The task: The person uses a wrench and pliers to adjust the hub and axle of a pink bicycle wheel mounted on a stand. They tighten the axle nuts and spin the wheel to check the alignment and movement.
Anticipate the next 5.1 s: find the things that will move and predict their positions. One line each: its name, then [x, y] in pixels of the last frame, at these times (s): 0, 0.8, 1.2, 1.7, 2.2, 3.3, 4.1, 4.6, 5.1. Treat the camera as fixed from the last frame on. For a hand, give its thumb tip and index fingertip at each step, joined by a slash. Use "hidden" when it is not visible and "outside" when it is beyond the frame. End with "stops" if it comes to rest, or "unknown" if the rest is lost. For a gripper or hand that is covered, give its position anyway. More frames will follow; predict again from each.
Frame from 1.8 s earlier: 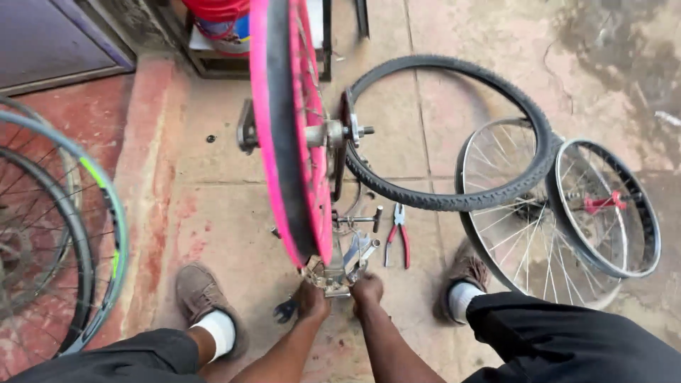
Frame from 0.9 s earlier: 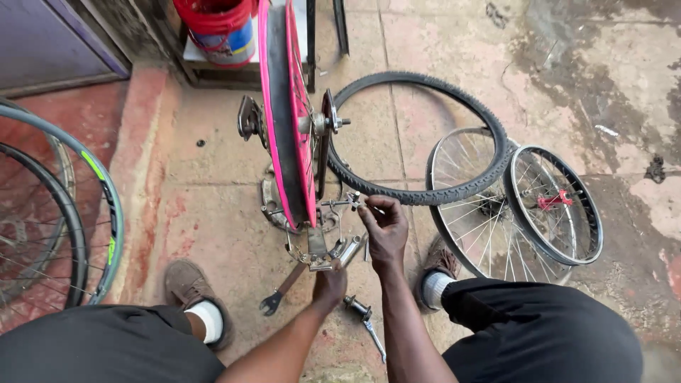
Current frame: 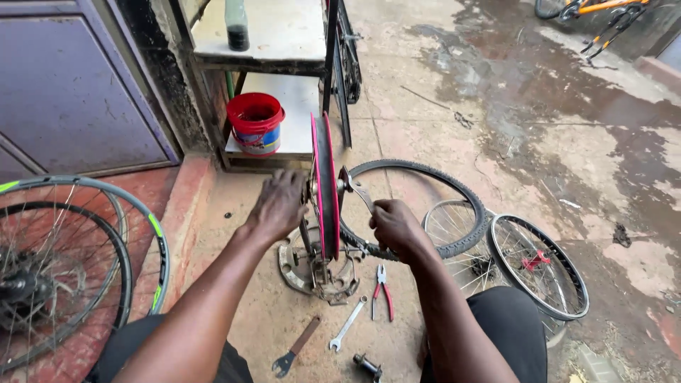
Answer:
black cone wrench: [363, 196] [358, 187] [355, 193] [358, 205] [360, 207] [339, 150] [362, 204] [360, 206] [351, 187]
left hand: [304, 210]/[304, 174] [311, 205]/[307, 174] [318, 177]/[312, 173] [314, 178]/[309, 174] [278, 194]/[276, 192] [281, 183]/[274, 182] [284, 205]/[281, 198] [317, 210]/[322, 229] [315, 209]/[316, 219]
right hand: [376, 209]/[372, 207] [385, 199]/[390, 200] [356, 210]/[355, 211] [374, 210]/[367, 225] [391, 211]/[376, 226] [323, 84]/[317, 88] [379, 229]/[370, 222] [369, 233]/[371, 239] [359, 194]/[359, 190]

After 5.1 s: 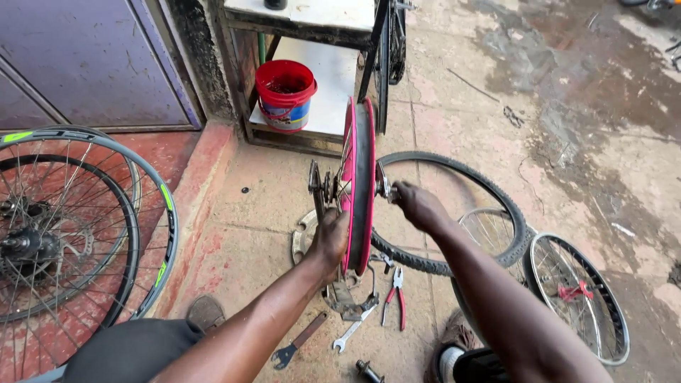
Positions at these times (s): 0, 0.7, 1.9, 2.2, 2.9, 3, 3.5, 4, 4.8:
black cone wrench: [387, 189] [407, 202] [410, 123] [417, 125] [494, 136] [482, 141] [427, 148] [433, 159] [532, 193]
left hand: [345, 214]/[344, 224] [361, 202]/[363, 217] [356, 198]/[370, 221] [358, 197]/[373, 221] [258, 200]/[263, 198] [295, 224]/[291, 220] [328, 168]/[316, 175] [326, 149]/[325, 149] [362, 374]/[361, 374]
right hand: [396, 199]/[397, 194] [427, 233]/[436, 230] [402, 152]/[392, 157] [407, 155]/[396, 159] [470, 151]/[459, 148] [447, 154]/[443, 154] [412, 165]/[403, 164] [415, 170]/[408, 168] [520, 193]/[506, 194]

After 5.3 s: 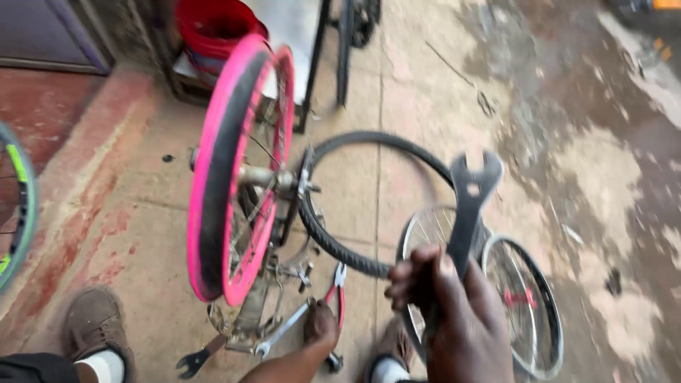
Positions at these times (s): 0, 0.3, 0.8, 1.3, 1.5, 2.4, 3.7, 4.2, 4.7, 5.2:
black cone wrench: [466, 221] [404, 218] [584, 202] [472, 241] [431, 216] [359, 214] [332, 234] [335, 233] [338, 237] [339, 242]
red-handled pliers: [335, 296] [332, 301] [416, 357] hidden outside [156, 244] [165, 240] [164, 237] [176, 231] [173, 241]
left hand: [337, 282]/[330, 285] [347, 277]/[337, 286] outside/[401, 376] unknown
right hand: [444, 260]/[417, 258] [392, 269]/[366, 268] [524, 253]/[483, 243] [432, 260]/[391, 250] [399, 240]/[365, 237] [340, 239]/[312, 242] [347, 272]/[331, 276] [352, 273]/[332, 268] [356, 278]/[335, 265] [358, 284]/[333, 273]

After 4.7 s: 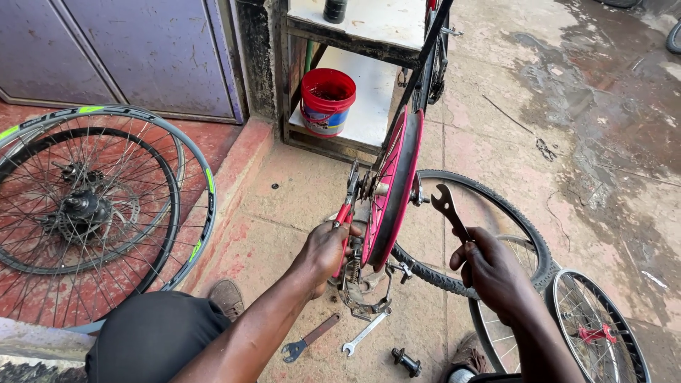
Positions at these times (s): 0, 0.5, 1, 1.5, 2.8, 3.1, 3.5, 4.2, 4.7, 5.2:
black cone wrench: [453, 218] [456, 220] [452, 218] [452, 220] [443, 227] [423, 222] [420, 220] [419, 213] [444, 163] [436, 231]
left hand: [346, 229]/[360, 237] [337, 242]/[349, 240] [343, 235]/[347, 239] [339, 234]/[346, 233] [353, 226]/[344, 231] [357, 227]/[346, 233] [349, 234]/[347, 243] [350, 232]/[334, 233] [358, 228]/[331, 227] [356, 235]/[335, 228]
right hand: [468, 243]/[449, 238] [471, 245]/[451, 241] [467, 242]/[447, 241] [467, 243]/[446, 239] [458, 252]/[441, 261] [422, 244]/[411, 243] [410, 248]/[409, 236] [432, 217]/[418, 222] [479, 81]/[462, 82] [446, 268]/[439, 251]

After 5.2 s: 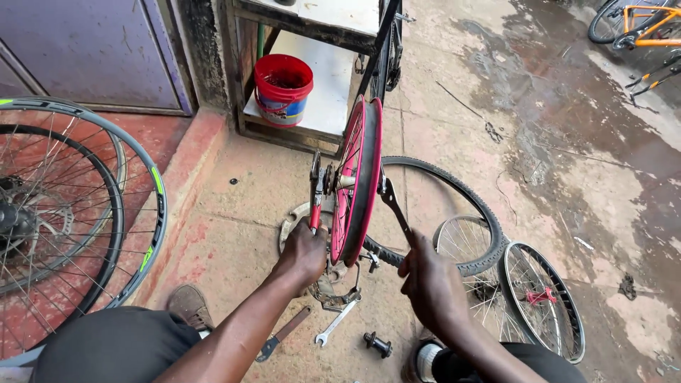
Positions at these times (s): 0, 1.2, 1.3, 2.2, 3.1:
black cone wrench: [401, 218] [391, 187] [392, 205] [424, 246] [424, 252]
red-handled pliers: [315, 209] [314, 212] [315, 212] [312, 231] [306, 232]
left hand: [323, 227]/[300, 222] [320, 231]/[305, 224] [321, 232]/[300, 225] [316, 257]/[305, 237] [312, 252]/[326, 226]
right hand: [413, 253]/[405, 237] [406, 192]/[413, 206] [405, 234]/[406, 242] [435, 287]/[410, 272] [418, 309]/[399, 323]

